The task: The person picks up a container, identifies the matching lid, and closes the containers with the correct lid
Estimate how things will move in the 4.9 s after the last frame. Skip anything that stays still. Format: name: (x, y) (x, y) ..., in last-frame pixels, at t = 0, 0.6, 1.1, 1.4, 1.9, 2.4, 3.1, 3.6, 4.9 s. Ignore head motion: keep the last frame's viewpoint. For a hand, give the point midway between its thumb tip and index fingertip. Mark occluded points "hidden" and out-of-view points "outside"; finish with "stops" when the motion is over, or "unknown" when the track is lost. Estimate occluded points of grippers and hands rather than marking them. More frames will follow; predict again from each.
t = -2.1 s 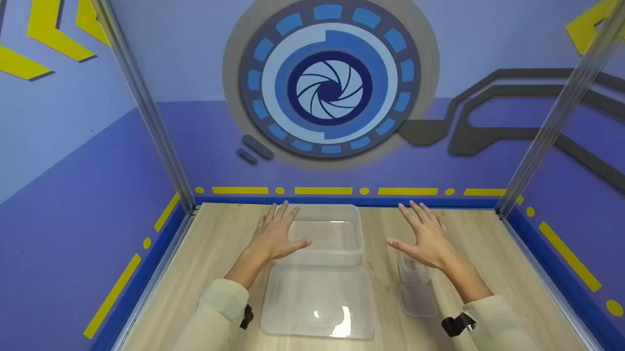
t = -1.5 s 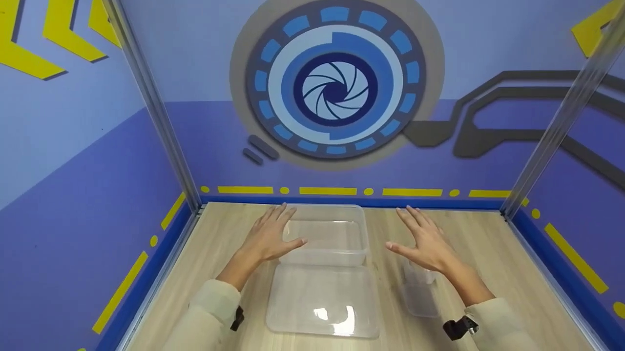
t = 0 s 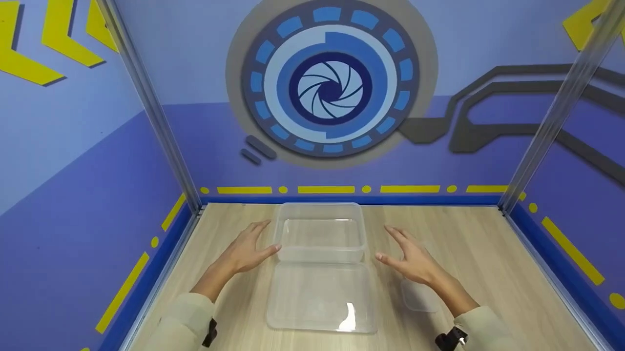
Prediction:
left hand: (279, 235) (274, 250) (276, 260) (275, 265) (273, 272) (276, 281) (279, 285) (281, 285) (283, 277)
right hand: (384, 243) (380, 251) (376, 260) (374, 267) (374, 277) (373, 284) (368, 289) (369, 288) (374, 274)

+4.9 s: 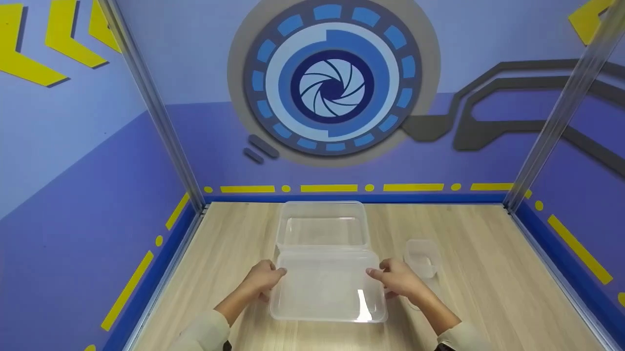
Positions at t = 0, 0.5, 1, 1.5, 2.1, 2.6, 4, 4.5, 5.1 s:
large clear plastic lid: (328, 285) (326, 285) (323, 286) (324, 288) (324, 280) (322, 269) (322, 245) (321, 238) (321, 230)
left hand: (285, 275) (282, 277) (272, 280) (274, 280) (275, 269) (274, 259) (273, 236) (270, 231) (270, 227)
right hand: (377, 272) (376, 273) (380, 277) (380, 277) (378, 268) (376, 258) (378, 237) (377, 231) (378, 224)

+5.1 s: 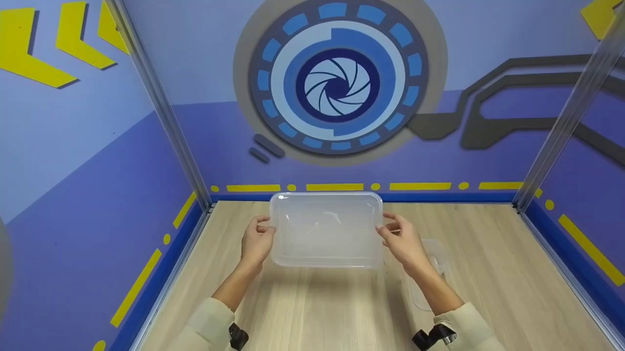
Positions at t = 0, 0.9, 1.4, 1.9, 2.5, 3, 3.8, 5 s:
large clear plastic lid: (326, 229) (326, 219) (325, 216) (325, 216) (324, 217) (327, 217) (333, 220) (335, 232)
left hand: (275, 226) (269, 219) (266, 219) (266, 220) (267, 223) (272, 225) (279, 229) (286, 236)
right hand: (384, 223) (387, 213) (389, 217) (387, 219) (388, 220) (392, 221) (397, 220) (394, 227)

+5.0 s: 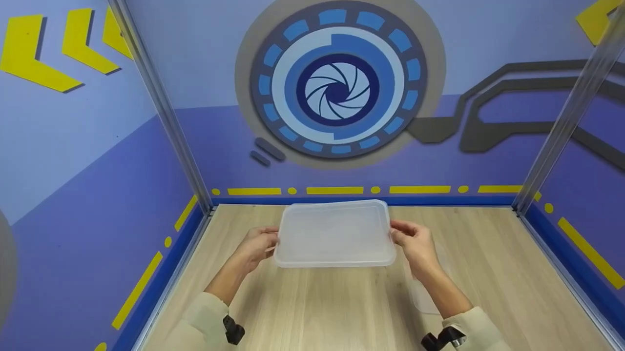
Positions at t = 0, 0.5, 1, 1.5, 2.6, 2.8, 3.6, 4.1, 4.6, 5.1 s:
large clear plastic lid: (335, 234) (335, 239) (335, 238) (335, 231) (332, 211) (331, 210) (327, 211) (329, 211) (329, 216) (330, 221)
left hand: (286, 238) (285, 241) (285, 240) (286, 233) (286, 216) (285, 215) (281, 216) (283, 215) (285, 218) (287, 225)
right hand: (394, 229) (393, 237) (392, 238) (392, 232) (386, 213) (385, 212) (379, 215) (379, 216) (380, 220) (378, 225)

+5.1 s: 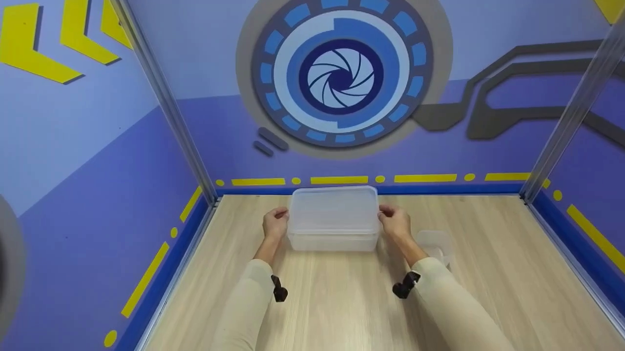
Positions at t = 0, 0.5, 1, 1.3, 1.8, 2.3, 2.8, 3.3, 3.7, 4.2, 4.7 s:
left hand: (291, 215) (292, 218) (291, 220) (292, 221) (292, 221) (292, 221) (292, 222) (292, 221) (310, 218) (329, 215) (339, 215)

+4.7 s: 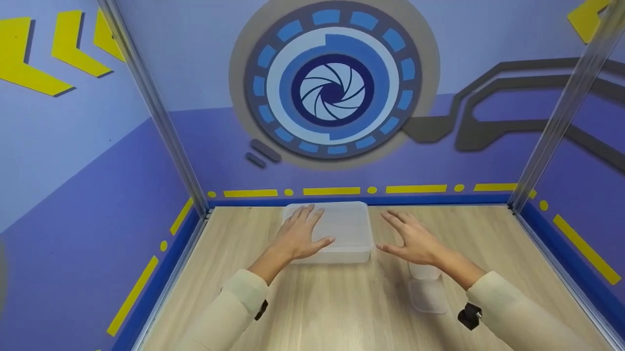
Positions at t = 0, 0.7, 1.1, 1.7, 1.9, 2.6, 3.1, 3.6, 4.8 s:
right hand: (382, 231) (395, 229) (404, 231) (413, 246) (415, 249) (425, 268) (426, 283) (429, 294) (436, 301)

